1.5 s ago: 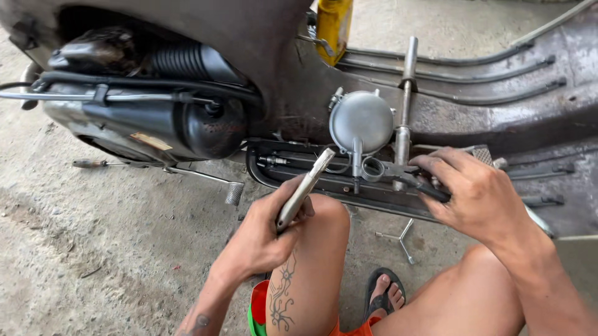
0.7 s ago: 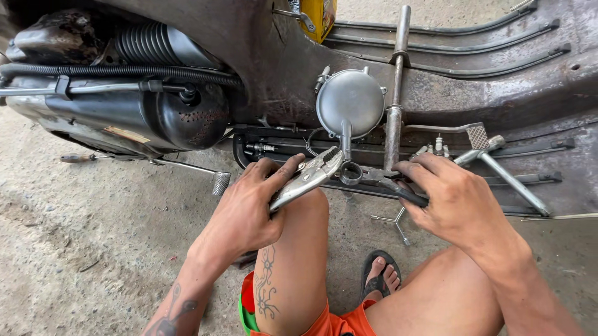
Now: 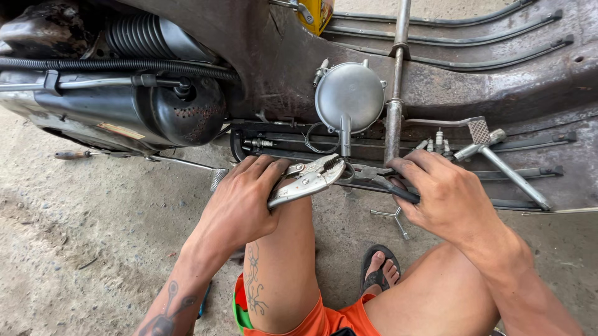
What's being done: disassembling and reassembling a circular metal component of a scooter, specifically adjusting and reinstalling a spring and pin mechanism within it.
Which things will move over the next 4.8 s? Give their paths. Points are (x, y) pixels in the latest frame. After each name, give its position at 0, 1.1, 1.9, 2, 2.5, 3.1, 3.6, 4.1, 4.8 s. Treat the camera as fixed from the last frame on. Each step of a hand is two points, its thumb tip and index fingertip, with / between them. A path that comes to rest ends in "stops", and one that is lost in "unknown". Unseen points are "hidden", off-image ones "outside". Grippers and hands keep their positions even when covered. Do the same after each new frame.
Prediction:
silver locking pliers: (301, 184) (293, 187) (303, 214) (309, 220) (327, 221) (340, 226) (346, 227) (338, 244) (335, 230)
black-handled combination pliers: (383, 181) (382, 195) (384, 226) (383, 232) (392, 232) (391, 237) (390, 239) (385, 249) (389, 240)
metal coil spring: (345, 173) (340, 192) (348, 248) (349, 254) (359, 263) (364, 273) (367, 279) (362, 294) (366, 271)
left hand: (274, 201)/(287, 164) (262, 199)/(271, 178) (289, 210)/(298, 198) (294, 213)/(305, 199) (317, 211)/(329, 202) (338, 222)/(352, 208) (340, 219)/(357, 209) (330, 237)/(341, 226) (338, 237)/(342, 221)
right hand: (400, 196)/(394, 163) (393, 205)/(384, 179) (384, 222)/(370, 208) (383, 225)/(368, 212) (380, 217)/(365, 220) (377, 219)/(371, 225) (374, 225)/(378, 227) (368, 238)/(367, 231) (368, 250)/(371, 231)

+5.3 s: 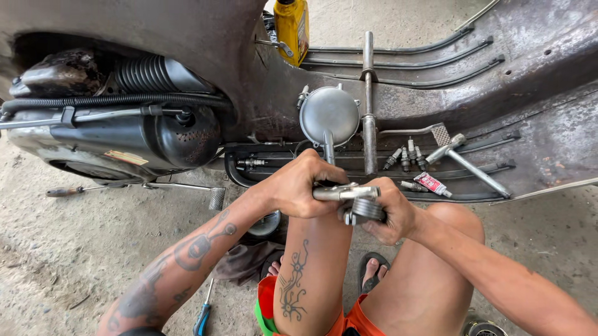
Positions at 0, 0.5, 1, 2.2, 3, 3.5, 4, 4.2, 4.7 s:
silver locking pliers: (336, 193) (314, 107) (273, 171) (256, 171) (316, 151) (299, 162) (302, 165) (304, 166) (295, 164)
black-handled combination pliers: (376, 215) (327, 266) (361, 189) (342, 177) (403, 140) (379, 147) (370, 148) (371, 153) (375, 144)
metal coil spring: (367, 209) (302, 273) (350, 171) (292, 162) (364, 139) (336, 141) (340, 156) (342, 155) (336, 151)
left hand: (338, 202)/(338, 200) (337, 126)/(320, 141) (298, 165)/(301, 191) (286, 162)/(283, 154) (358, 139)/(342, 149) (331, 142)/(319, 153) (337, 152)/(325, 162) (341, 154)/(328, 161) (330, 149)/(320, 157)
right hand: (351, 218)/(347, 219) (331, 263)/(311, 255) (358, 185)/(352, 184) (353, 192)/(346, 171) (393, 147)/(386, 159) (363, 162)/(359, 153) (349, 162)/(350, 142) (348, 160)/(349, 141) (353, 159)/(350, 144)

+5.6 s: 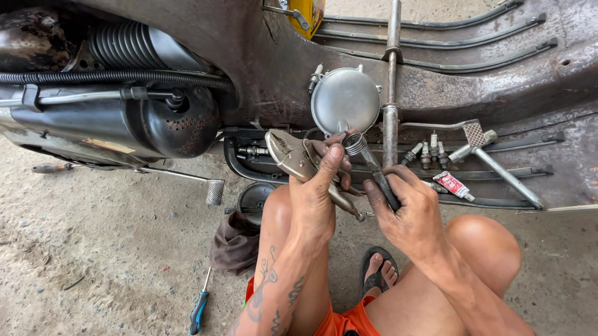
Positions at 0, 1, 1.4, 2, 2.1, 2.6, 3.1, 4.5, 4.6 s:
silver locking pliers: (306, 169) (304, 168) (309, 169) (330, 170) (336, 170) (322, 169) (306, 168) (311, 179) (311, 179)
black-handled combination pliers: (379, 177) (366, 181) (391, 156) (418, 143) (417, 142) (403, 147) (413, 143) (389, 165) (398, 164)
metal coil spring: (354, 144) (342, 157) (343, 164) (386, 154) (381, 155) (364, 158) (346, 153) (338, 156) (338, 155)
left hand: (341, 146)/(331, 156) (299, 146)/(336, 125) (342, 164)/(346, 142) (360, 164)/(364, 149) (369, 169)/(371, 152) (360, 166)/(360, 146) (341, 163)/(341, 144) (323, 157)/(346, 147) (325, 158)/(341, 144)
right hand: (369, 180)/(373, 194) (353, 192)/(354, 197) (371, 174)/(368, 163) (391, 150)/(389, 150) (388, 152)/(385, 149) (382, 161)/(377, 154) (387, 155)/(381, 147) (387, 184)/(374, 142) (384, 176)/(374, 153)

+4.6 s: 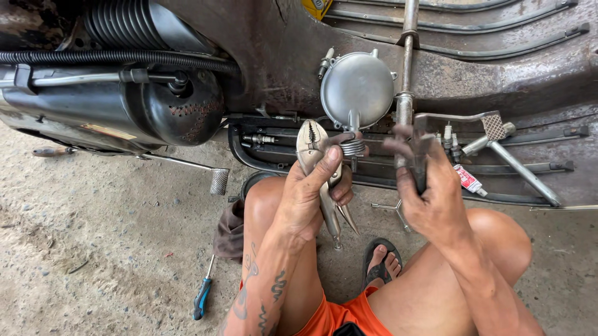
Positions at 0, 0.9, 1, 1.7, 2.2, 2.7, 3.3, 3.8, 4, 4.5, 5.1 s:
silver locking pliers: (321, 173) (317, 168) (318, 168) (331, 172) (320, 167) (302, 162) (304, 159) (294, 109) (292, 106) (293, 117) (345, 131)
black-handled combination pliers: (414, 159) (375, 180) (374, 178) (396, 157) (394, 149) (365, 173) (369, 169) (395, 158) (401, 156) (404, 158) (414, 157)
metal coil spring: (351, 147) (353, 151) (350, 150) (367, 170) (356, 148) (336, 135) (344, 135) (379, 116) (388, 110) (389, 112) (394, 124)
left hand: (338, 151)/(355, 135) (336, 146)/(343, 131) (334, 145)/(344, 132) (362, 161)/(360, 145) (361, 157)/(354, 144) (334, 145)/(327, 141) (318, 134)/(323, 121) (310, 84)/(325, 57) (312, 86)/(321, 62) (335, 133)/(342, 128) (375, 146)/(386, 140)
right hand: (399, 171)/(389, 146) (366, 178)/(375, 195) (369, 177)/(377, 195) (372, 166)/(369, 168) (379, 166)/(368, 163) (359, 179)/(359, 186) (364, 177)/(368, 196) (383, 167)/(377, 174) (390, 164)/(384, 177) (394, 163)/(386, 181) (388, 176)/(388, 167)

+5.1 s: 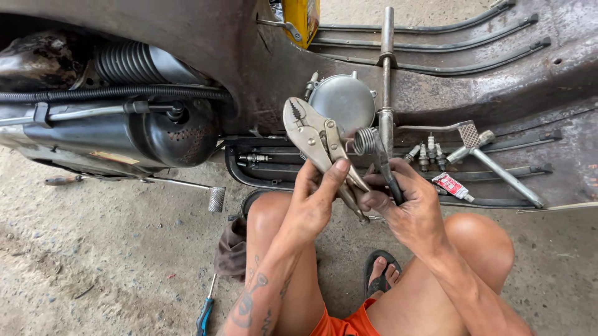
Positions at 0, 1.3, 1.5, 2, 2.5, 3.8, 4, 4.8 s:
silver locking pliers: (320, 149) (299, 139) (303, 140) (296, 143) (293, 142) (332, 151) (327, 155) (321, 155)
black-handled combination pliers: (386, 170) (362, 184) (362, 185) (361, 183) (384, 180) (390, 161) (386, 163) (378, 170)
metal coil spring: (365, 141) (336, 148) (339, 149) (339, 149) (360, 147) (368, 129) (362, 132) (353, 138)
left hand: (346, 162)/(357, 155) (333, 153)/(321, 142) (335, 152)/(325, 150) (307, 150)/(324, 136) (309, 178)/(328, 131) (320, 190)/(328, 143) (314, 192)/(323, 147) (326, 171)/(317, 171)
right hand: (364, 189)/(364, 180) (350, 187)/(359, 206) (351, 188)/(357, 205) (339, 196)/(344, 191) (368, 183)/(370, 178) (377, 161)/(391, 178) (374, 163)/(390, 181) (368, 173)/(389, 184)

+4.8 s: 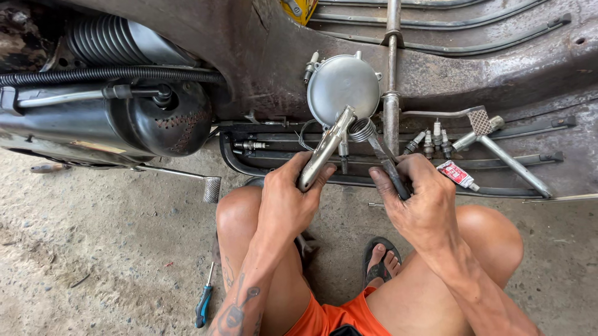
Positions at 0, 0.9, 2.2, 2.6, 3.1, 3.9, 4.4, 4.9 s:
silver locking pliers: (326, 149) (334, 159) (335, 150) (333, 146) (325, 132) (360, 173) (325, 132) (328, 130)
black-handled combination pliers: (389, 166) (394, 192) (377, 204) (397, 161) (392, 200) (420, 151) (399, 157) (397, 147)
metal coil spring: (362, 131) (371, 150) (366, 141) (369, 128) (355, 108) (413, 168) (357, 109) (359, 107)
left hand: (333, 167)/(322, 167) (342, 170)/(317, 194) (349, 166)/(332, 192) (329, 158)/(320, 185) (328, 151)/(317, 180) (331, 185)/(318, 185) (334, 150)/(321, 180) (338, 146)/(323, 178)
right hand: (378, 170)/(400, 182) (384, 209)/(378, 215) (376, 233)/(356, 233) (387, 173)/(384, 153) (385, 200)/(363, 175) (397, 164)/(399, 174) (382, 167)/(383, 171) (386, 154)/(400, 167)

